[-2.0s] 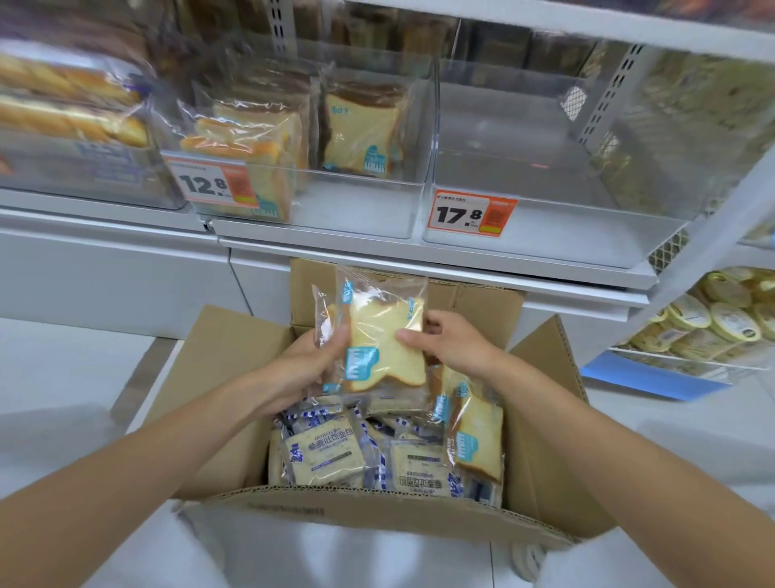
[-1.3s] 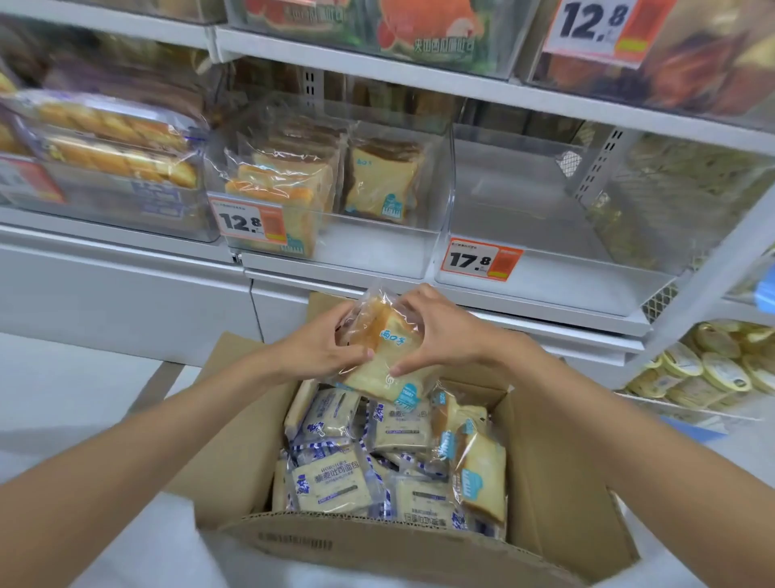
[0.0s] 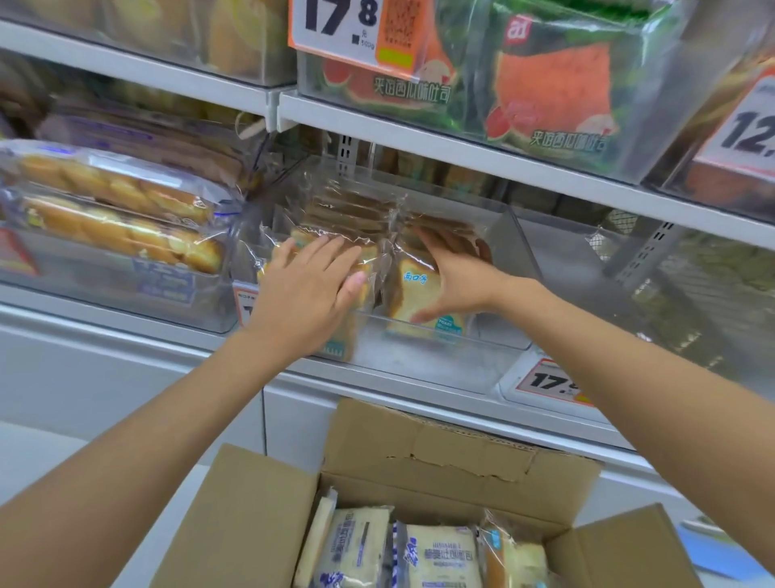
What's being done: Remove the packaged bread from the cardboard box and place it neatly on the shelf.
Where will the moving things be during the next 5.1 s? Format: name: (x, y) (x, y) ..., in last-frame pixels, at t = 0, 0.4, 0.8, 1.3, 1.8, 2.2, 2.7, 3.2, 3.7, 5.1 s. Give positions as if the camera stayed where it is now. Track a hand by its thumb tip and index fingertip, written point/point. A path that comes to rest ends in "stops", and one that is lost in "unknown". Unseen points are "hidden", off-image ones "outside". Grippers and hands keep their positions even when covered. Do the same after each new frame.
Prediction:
toast slice pack with teal label: (424, 291) (438, 306) (438, 306) (438, 306) (438, 306) (438, 306) (438, 306) (438, 306) (438, 306) hidden
toast slice pack with teal label: outside outside outside outside (468, 544) (404, 530) (366, 539) (400, 449) hidden hidden
toast slice pack with teal label: (515, 560) (515, 560) (515, 560) (515, 560) (515, 560) (512, 585) outside (453, 502) (462, 254) (438, 336)
left hand: (355, 272)/(350, 256) (384, 266)/(372, 250) (461, 528)/(411, 552) outside/(468, 564) (490, 567)/(440, 490) (407, 535)/(404, 516) (373, 540)/(363, 522) (463, 542)/(427, 452) (380, 312)/(369, 238) (434, 385)/(438, 377)
right hand: (411, 323)/(417, 227) (426, 305)/(436, 237) (547, 562)/(520, 520) (500, 573)/(487, 531) (529, 563)/(518, 538) (517, 563)/(520, 536) outside/(485, 556) (478, 546)/(467, 391) (493, 290)/(497, 219) (479, 409)/(478, 411)

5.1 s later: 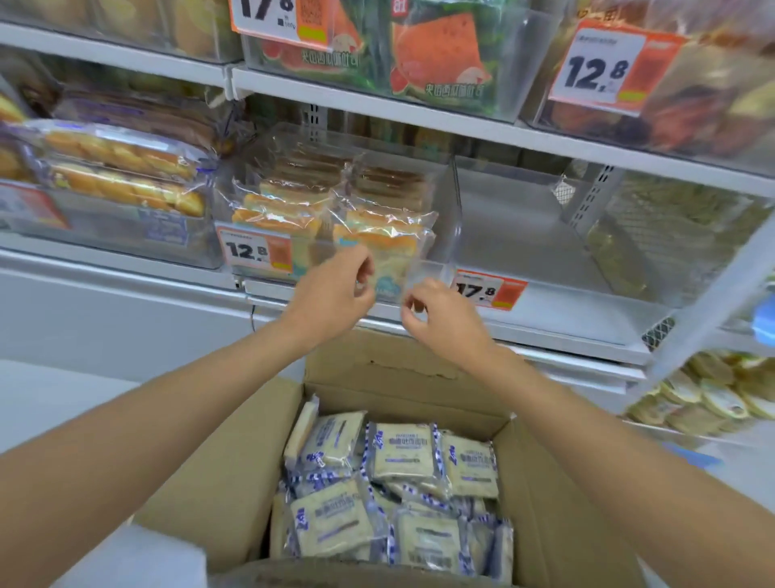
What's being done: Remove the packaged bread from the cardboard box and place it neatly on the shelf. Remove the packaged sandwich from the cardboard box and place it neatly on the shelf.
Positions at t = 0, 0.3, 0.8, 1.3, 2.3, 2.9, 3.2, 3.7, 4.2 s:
sandwich pack with blue print: (470, 467) (470, 467) (462, 476) (380, 438) (362, 427) (426, 358) (495, 263) hidden hidden
sandwich pack with blue print: (403, 451) (403, 451) (403, 451) (425, 454) (411, 410) (434, 405) (499, 312) (496, 214) (475, 218)
left hand: (366, 288)/(367, 281) (344, 418)/(351, 408) (356, 435)/(366, 426) (370, 433)/(371, 433) (372, 406)/(361, 405) (416, 360)/(415, 381) (501, 284)/(459, 309) (461, 202)/(450, 196) (465, 200)/(462, 186)
right hand: (404, 307)/(405, 311) (472, 446)/(456, 426) (468, 482)/(458, 440) (429, 447)/(423, 409) (426, 416)/(441, 412) (442, 400)/(437, 400) (515, 308)/(504, 300) (507, 201)/(514, 206) (470, 234)/(492, 228)

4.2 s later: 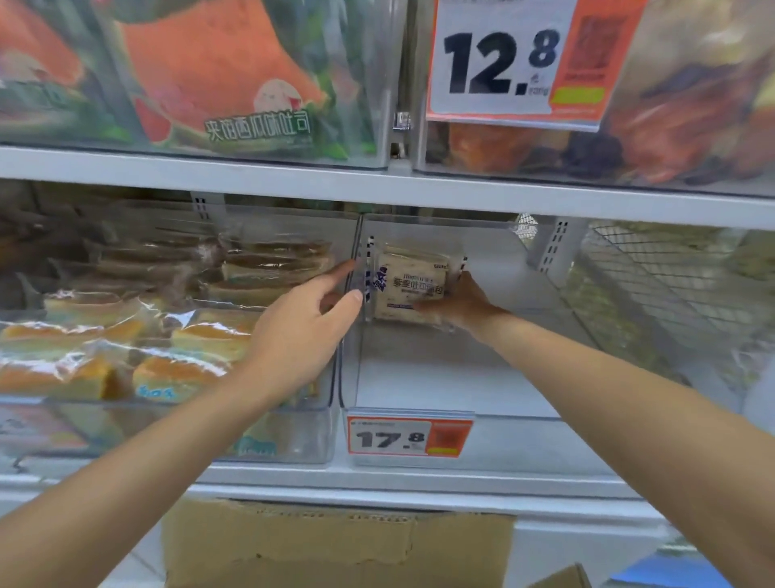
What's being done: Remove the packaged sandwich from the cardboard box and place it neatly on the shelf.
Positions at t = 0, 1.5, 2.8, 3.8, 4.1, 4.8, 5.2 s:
sandwich pack with blue print: (412, 286) (406, 303) (406, 303) hidden hidden hidden hidden
sandwich pack with blue print: hidden outside outside (399, 293) hidden hidden hidden
sandwich pack with blue print: outside outside outside (473, 321) (426, 320) (417, 303) (410, 363)
left hand: (355, 288)/(360, 262) outside outside (352, 307)/(332, 291) (355, 314)/(342, 295) (354, 315)/(344, 296) (355, 467)/(339, 465)
right hand: (402, 313)/(437, 294) outside outside (481, 347)/(488, 317) (427, 326)/(447, 295) (444, 325)/(479, 280) (424, 462)/(415, 451)

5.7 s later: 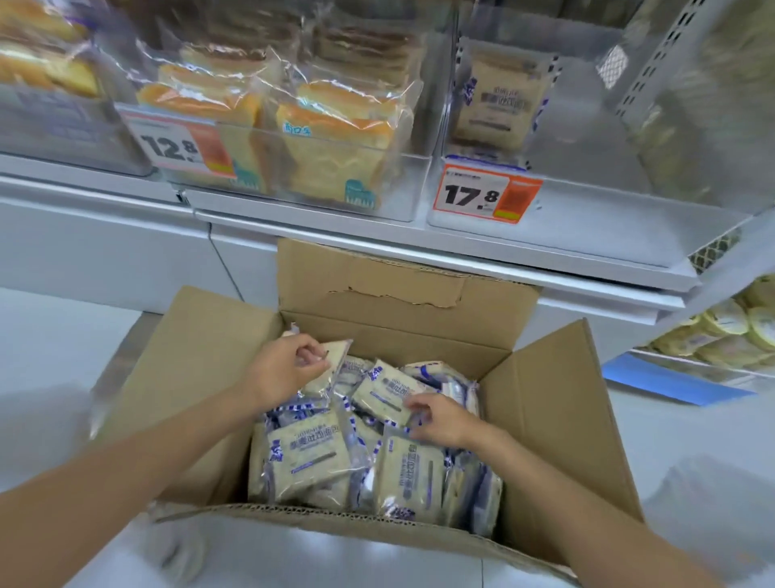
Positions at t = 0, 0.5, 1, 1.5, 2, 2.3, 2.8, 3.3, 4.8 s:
sandwich pack with blue print: (487, 160) (487, 160) (487, 160) (487, 160) (487, 160) (487, 160) (495, 165) (503, 170) hidden
sandwich pack with blue print: (390, 393) (418, 387) (376, 359) (295, 349) (331, 347) (354, 305) (508, 121) hidden hidden
sandwich pack with blue print: hidden hidden (405, 415) (367, 415) (391, 354) (415, 338) (637, 117) (639, 122) (495, 118)
left hand: (329, 368)/(323, 366) (350, 350)/(331, 337) (343, 352)/(350, 360) (263, 336)/(272, 342) (337, 323)/(335, 322) (404, 330)/(377, 307) (557, 85)/(508, 72) (529, 198)/(520, 169) (467, 98)/(456, 41)
right hand: (411, 437)/(405, 408) (425, 384)/(430, 373) (408, 354)/(403, 353) (373, 397)/(376, 398) (431, 342)/(423, 339) (421, 332)/(423, 321) (632, 130)/(622, 126) (626, 130)/(632, 121) (494, 123)/(539, 96)

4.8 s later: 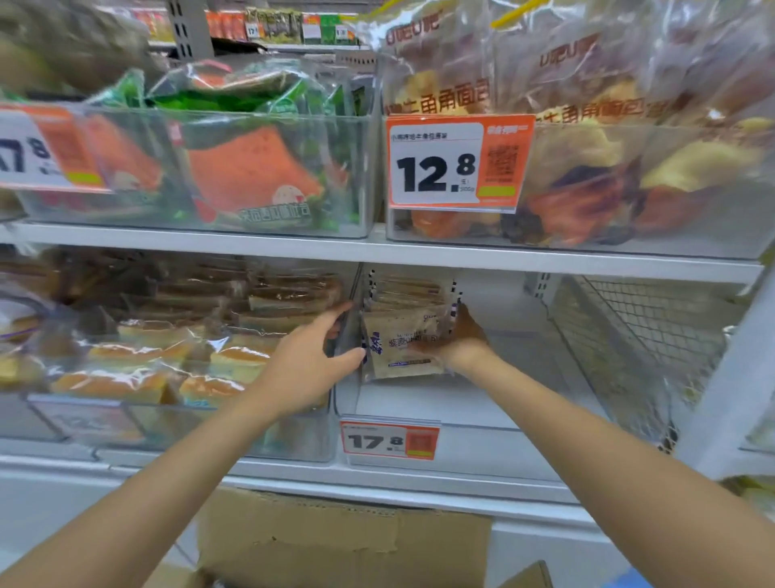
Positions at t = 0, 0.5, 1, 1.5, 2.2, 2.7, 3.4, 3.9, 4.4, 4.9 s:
sandwich pack with blue print: outside outside outside outside outside outside outside (378, 333) hidden hidden
sandwich pack with blue print: hidden hidden hidden outside outside outside outside (410, 395) (404, 371) (401, 385)
left hand: (362, 347)/(351, 299) (360, 340)/(352, 294) (361, 358)/(353, 331) outside outside outside outside (320, 412)/(316, 353) (348, 379)/(347, 334) (341, 384)/(335, 353)
right hand: (405, 346)/(447, 312) (416, 360)/(419, 306) (418, 364)/(421, 334) outside outside outside outside/(304, 550) (435, 389)/(441, 349) (399, 398)/(401, 324) (380, 367)/(400, 315)

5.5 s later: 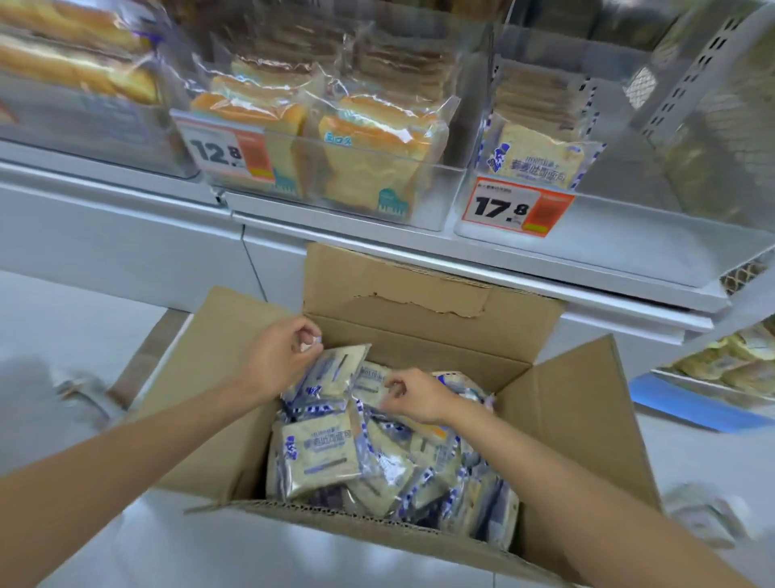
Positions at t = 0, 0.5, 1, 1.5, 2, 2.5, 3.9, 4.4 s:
sandwich pack with blue print: (321, 451) (372, 418) (326, 372) (331, 356) (457, 215) (532, 132) hidden hidden
sandwich pack with blue print: (385, 467) (385, 467) (382, 467) (425, 369) (489, 257) (540, 164) (539, 171) (539, 171)
left hand: (322, 347)/(320, 342) (333, 356)/(322, 337) (320, 364)/(315, 352) (335, 337)/(324, 336) (478, 235)/(464, 217) (481, 138)/(485, 95) (449, 264)/(444, 252) (315, 367)/(322, 361)
right hand: (374, 408)/(383, 386) (399, 375)/(406, 374) (389, 443)/(390, 423) (436, 363)/(427, 347) (477, 270)/(474, 239) (542, 185)/(547, 139) (492, 248)/(488, 243) (354, 443)/(374, 445)

